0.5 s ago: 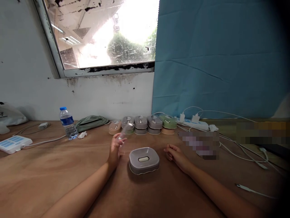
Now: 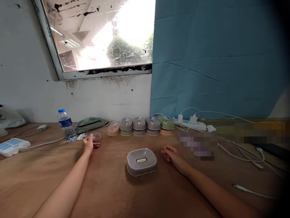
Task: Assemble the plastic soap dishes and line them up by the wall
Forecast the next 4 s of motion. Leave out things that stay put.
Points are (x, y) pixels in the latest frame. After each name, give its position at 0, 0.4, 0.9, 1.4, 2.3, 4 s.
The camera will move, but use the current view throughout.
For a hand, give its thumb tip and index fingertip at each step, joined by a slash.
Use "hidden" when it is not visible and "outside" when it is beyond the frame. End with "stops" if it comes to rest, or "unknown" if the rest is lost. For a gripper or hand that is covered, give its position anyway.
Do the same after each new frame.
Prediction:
clear plastic soap dish lid: (93, 137) (95, 135) (101, 132) stops
grey slotted soap dish tray: (142, 162) (142, 162) (142, 162) (142, 162) (143, 157) (94, 144)
left hand: (93, 134)/(92, 137) (93, 137)/(92, 137) (98, 131)/(95, 132) (101, 134)/(100, 132) (141, 165)/(136, 150) (85, 138)/(88, 142)
right hand: (161, 150)/(168, 154) (162, 150)/(167, 153) (162, 150)/(167, 154) (161, 151)/(167, 154) (156, 164)/(152, 146) (156, 165)/(149, 149)

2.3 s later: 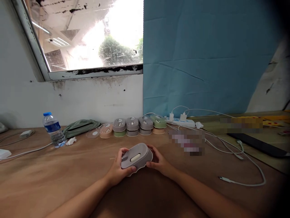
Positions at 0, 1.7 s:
grey slotted soap dish tray: (136, 158) (85, 148)
cream soap dish base: (136, 159) (135, 165)
left hand: (134, 167)/(128, 151) (75, 142)/(78, 147)

